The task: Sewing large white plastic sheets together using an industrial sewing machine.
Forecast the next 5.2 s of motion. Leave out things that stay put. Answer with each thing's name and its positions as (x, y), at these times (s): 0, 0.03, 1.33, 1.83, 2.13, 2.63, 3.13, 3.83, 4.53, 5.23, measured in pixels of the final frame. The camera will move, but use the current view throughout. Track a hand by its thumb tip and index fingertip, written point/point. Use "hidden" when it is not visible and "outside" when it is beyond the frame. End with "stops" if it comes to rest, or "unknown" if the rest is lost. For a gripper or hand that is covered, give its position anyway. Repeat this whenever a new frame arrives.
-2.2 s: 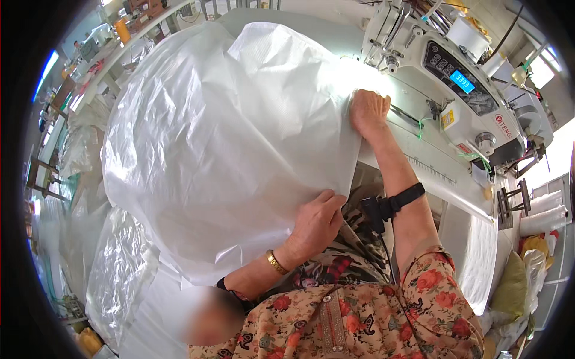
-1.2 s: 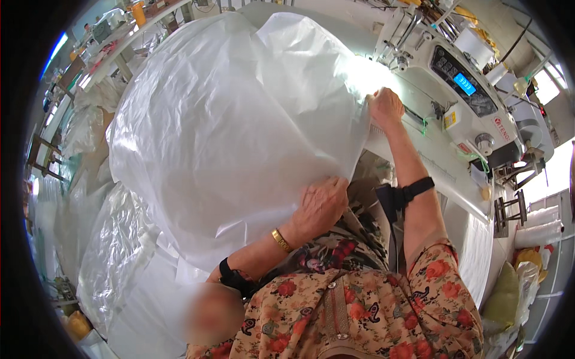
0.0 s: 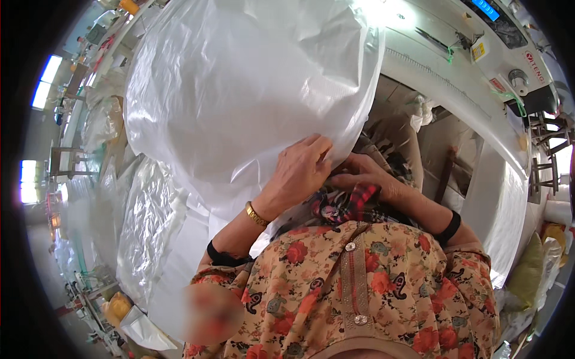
large white plastic sheet: (252, 94) (252, 96) (243, 108) (239, 116) (231, 117) (242, 124) (244, 120) (235, 118) (239, 75) (235, 82)
left hand: (330, 159)/(327, 152) (326, 161)/(324, 153) (277, 143)/(275, 141) (283, 151)/(279, 149) (289, 156)/(285, 155) (307, 178)/(305, 179) (303, 173)/(297, 180) (308, 178)/(304, 176) (279, 168)/(272, 169) (320, 196)/(318, 195)
right hand: (338, 176)/(325, 165) (335, 177)/(323, 168) (320, 186)/(308, 174) (329, 188)/(332, 183) (343, 156)/(334, 159) (305, 210)/(313, 204) (328, 190)/(337, 181) (327, 194)/(320, 185) (334, 83)/(333, 82) (382, 37)/(382, 49)

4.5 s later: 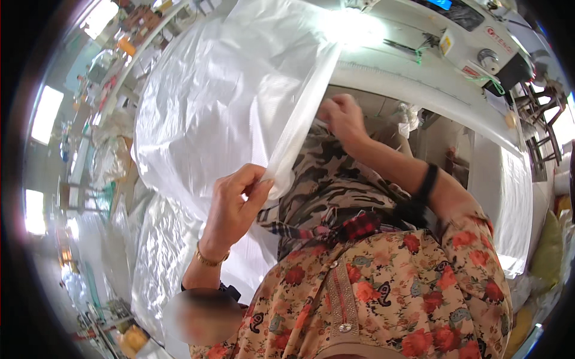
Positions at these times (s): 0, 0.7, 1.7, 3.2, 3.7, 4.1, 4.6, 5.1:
large white plastic sheet: (232, 108) (231, 115) (237, 120) (235, 105) (237, 100) (237, 105) (236, 103) (240, 93)
left hand: (273, 183)/(268, 184) (313, 203)/(311, 203) (347, 206)/(346, 203) (335, 187)/(330, 187) (343, 134)/(338, 134) (346, 132)/(342, 132) (348, 143)/(338, 144) (343, 145)/(339, 144)
right hand: (317, 105)/(316, 105) (354, 56)/(357, 66) (353, 36)/(363, 43) (356, 63)/(355, 58) (351, 37)/(353, 31) (353, 38)/(360, 45) (356, 62)/(357, 60) (355, 71)/(352, 67)

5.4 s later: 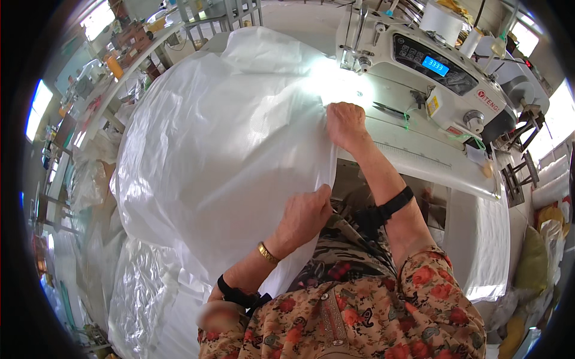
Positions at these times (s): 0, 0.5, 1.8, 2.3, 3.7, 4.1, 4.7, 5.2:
large white plastic sheet: (229, 153) (226, 156) (223, 193) (226, 202) (237, 192) (231, 164) (224, 178) (226, 177)
left hand: (325, 201)/(322, 200) (330, 164)/(324, 161) (267, 236)/(263, 234) (295, 254)/(291, 253) (296, 257)/(292, 263) (292, 260)/(287, 258) (311, 271)/(306, 270) (327, 272)/(323, 272)
right hand: (339, 124)/(336, 122) (334, 91)/(335, 91) (290, 255)/(295, 253) (294, 275)/(301, 278) (302, 296)/(300, 290) (298, 179)/(299, 175) (340, 125)/(340, 133) (340, 93)/(346, 93)

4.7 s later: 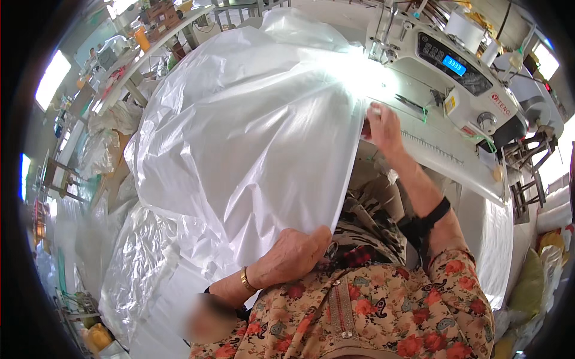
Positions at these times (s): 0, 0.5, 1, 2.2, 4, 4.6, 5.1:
large white plastic sheet: (250, 144) (250, 145) (253, 139) (258, 122) (260, 141) (260, 149) (260, 154)
left hand: (324, 242)/(320, 240) (342, 241)/(338, 240) (342, 244)/(339, 242) (344, 207)/(343, 205) (337, 187)/(332, 194) (326, 178)/(326, 186) (327, 181)/(323, 185)
right hand: (363, 111)/(362, 120) (365, 85)/(371, 86) (367, 116)/(368, 115) (370, 116)/(366, 114) (330, 231)/(329, 220) (347, 236)/(346, 230) (352, 219)/(352, 203)

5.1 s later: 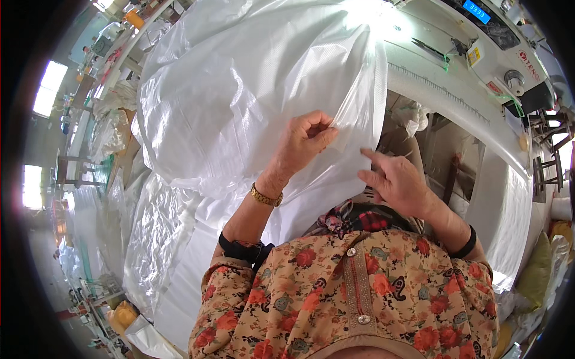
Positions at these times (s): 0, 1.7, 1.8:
left hand: (337, 130)/(332, 135) (349, 139)/(343, 143) (350, 140)/(344, 144)
right hand: (366, 174)/(366, 155) (357, 192)/(359, 183) (354, 192)/(356, 183)

